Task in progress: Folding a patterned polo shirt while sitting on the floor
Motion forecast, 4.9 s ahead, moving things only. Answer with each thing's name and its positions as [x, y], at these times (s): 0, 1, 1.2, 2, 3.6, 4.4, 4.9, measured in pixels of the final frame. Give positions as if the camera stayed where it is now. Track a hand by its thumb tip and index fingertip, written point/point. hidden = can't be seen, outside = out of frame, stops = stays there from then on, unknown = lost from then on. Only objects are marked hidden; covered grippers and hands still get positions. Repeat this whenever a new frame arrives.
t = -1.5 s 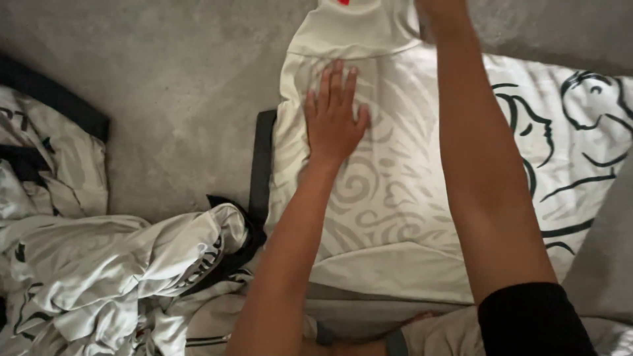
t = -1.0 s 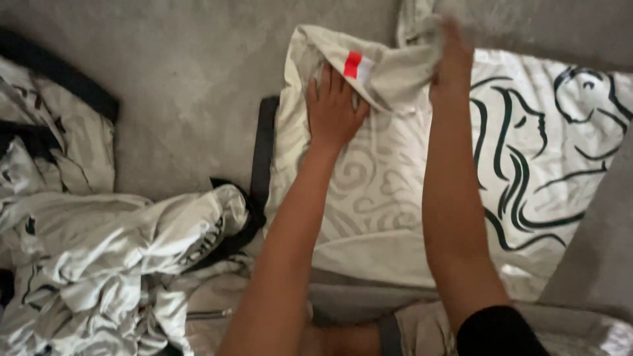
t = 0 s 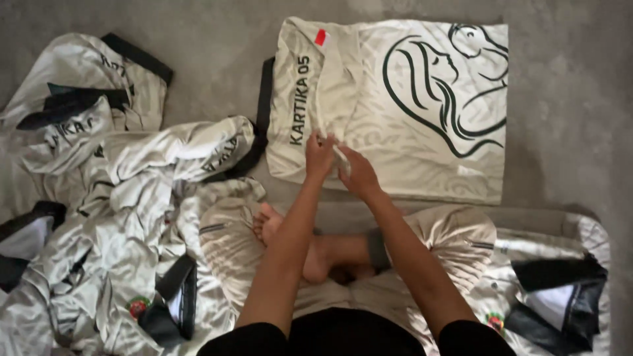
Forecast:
cream patterned polo shirt with line-art print: [381, 111] [384, 110] [385, 112] [379, 109] [390, 83] [379, 103] [379, 112]
left hand: [331, 133]/[317, 129] [331, 164]/[322, 159] [317, 156]/[305, 141] [335, 151]/[331, 135] [419, 47]/[415, 20] [325, 165]/[313, 162] [343, 167]/[341, 154]
right hand: [339, 168]/[337, 147] [355, 178]/[361, 173] [390, 161]/[398, 150] [463, 149]/[475, 136] unknown

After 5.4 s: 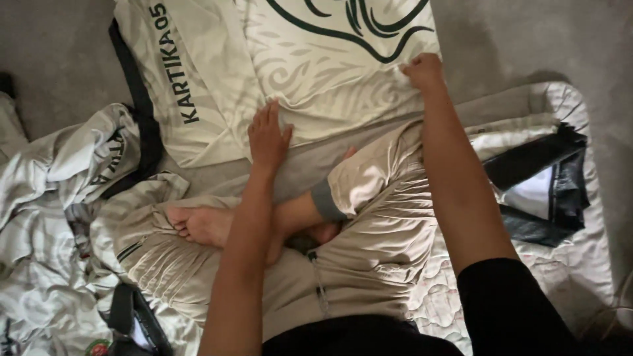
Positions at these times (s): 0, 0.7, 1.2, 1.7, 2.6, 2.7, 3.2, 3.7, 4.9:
cream patterned polo shirt with line-art print: [277, 44] [280, 42] [286, 17] [281, 10] [264, 22] [261, 22] [263, 21] [272, 21] [272, 28]
left hand: [290, 127]/[275, 99] [240, 82]/[220, 62] [247, 21]/outside [194, 79]/[167, 61] [305, 104]/[301, 92] [302, 104]/[298, 93] [304, 103]/[303, 101] [310, 108]/[309, 100] [234, 114]/[222, 111]
right hand: [400, 66]/[418, 71] [366, 47]/[381, 18] outside [265, 116]/[248, 84] [427, 47]/[433, 45] [422, 45]/[425, 46] [429, 48]/[430, 51] [439, 48]/[440, 49] [291, 109]/[294, 96]

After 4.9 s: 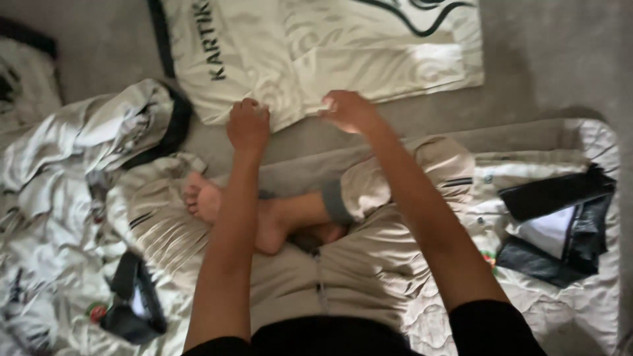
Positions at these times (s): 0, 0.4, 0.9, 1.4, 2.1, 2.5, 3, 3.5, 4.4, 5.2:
cream patterned polo shirt with line-art print: [316, 30] [329, 45] [331, 61] [331, 62] [315, 51] [315, 51] [320, 43] [327, 47] [333, 55] [328, 44]
crumpled cream polo shirt with dark collar: [104, 129] [104, 129] [104, 129] [104, 129] [86, 134] [30, 181] [27, 133] stops
left hand: [267, 109]/[256, 105] [255, 114]/[236, 104] [264, 146]/[244, 138] [275, 145]/[273, 149] [142, 156]/[113, 123] [59, 138]/[40, 131] [206, 112]/[197, 108] [256, 125]/[251, 131] [277, 131]/[263, 114] [279, 126]/[281, 129]
right hand: [323, 112]/[328, 100] [337, 102]/[344, 86] [330, 145]/[342, 130] [308, 171]/[301, 146] [131, 154]/[134, 126] [82, 147]/[70, 132] [215, 121]/[210, 100] [288, 151]/[299, 133] [277, 158]/[291, 124] [294, 143]/[289, 136]

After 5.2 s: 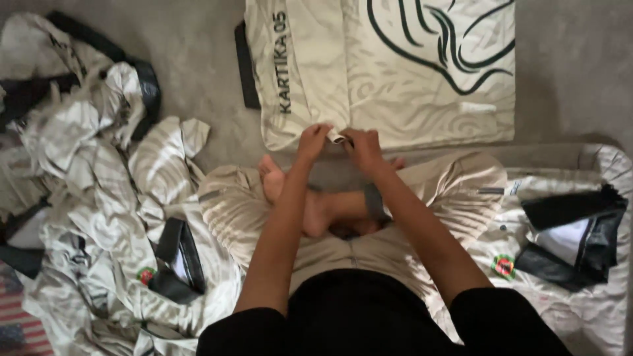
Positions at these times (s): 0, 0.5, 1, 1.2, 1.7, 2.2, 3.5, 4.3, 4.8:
cream patterned polo shirt with line-art print: [376, 59] [377, 50] [377, 51] [377, 45] [382, 30] [383, 32] [370, 40] [382, 72] [379, 90]
left hand: [332, 126]/[331, 129] [357, 56]/[351, 67] outside outside outside outside outside [329, 88]/[320, 59] [321, 130]/[308, 112]
right hand: [344, 142]/[340, 136] [379, 60]/[376, 63] outside outside outside outside outside [436, 68]/[447, 47] [375, 145]/[377, 127]

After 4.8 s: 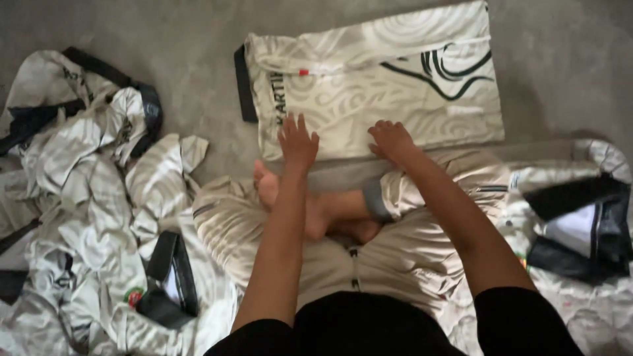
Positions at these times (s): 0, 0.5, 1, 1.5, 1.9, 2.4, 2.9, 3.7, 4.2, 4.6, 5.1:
cream patterned polo shirt with line-art print: [371, 89] [371, 89] [371, 89] [356, 91] [330, 95] [330, 100] [333, 105] [334, 97] [335, 99] [335, 94] [334, 69]
left hand: [316, 134]/[302, 117] [300, 131]/[294, 128] [258, 112]/[251, 104] [275, 118]/[262, 103] [254, 115]/[243, 108] [266, 144]/[262, 146] [316, 165]/[310, 151] [301, 151]/[300, 147] [286, 149]/[285, 146] [284, 147]/[283, 145] [264, 100]/[263, 84]
right hand: [370, 148]/[371, 132] [350, 165]/[354, 153] [342, 153]/[345, 136] [354, 130]/[365, 109] [347, 142]/[349, 122] [378, 136]/[378, 116] [385, 153]/[389, 138] [403, 132]/[405, 128] [421, 131]/[420, 133] [425, 129]/[426, 132] [417, 76]/[413, 58]

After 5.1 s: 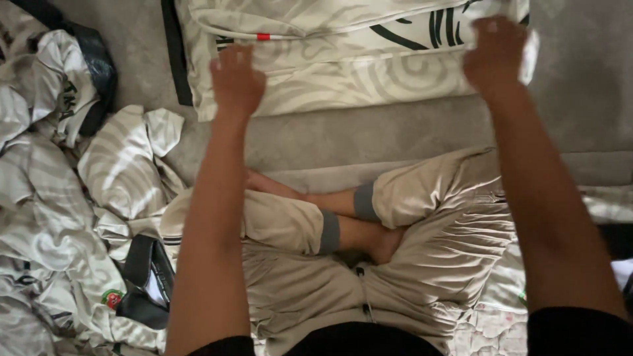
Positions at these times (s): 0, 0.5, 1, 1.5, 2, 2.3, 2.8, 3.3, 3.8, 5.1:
cream patterned polo shirt with line-art print: [356, 40] [350, 51] [352, 46] [348, 36] [347, 39] [355, 32] [346, 35] [357, 48] [350, 49] [360, 55]
left hand: [253, 74]/[252, 50] [209, 106]/[202, 112] [243, 80]/[246, 71] [274, 81]/[268, 72] [274, 74]/[265, 56] [281, 74]/[271, 49] [379, 56]/[372, 22] [390, 51]/[394, 28] [384, 40]/[386, 37] [302, 79]/[300, 62]
right hand: [472, 61]/[471, 29] [408, 93]/[406, 78] [488, 67]/[494, 50] [467, 53]/[462, 46] [464, 49]/[479, 24] [448, 66]/[447, 52] [502, 74]/[515, 73] [520, 42]/[535, 24] [508, 29]/[509, 24] [406, 86]/[418, 58]

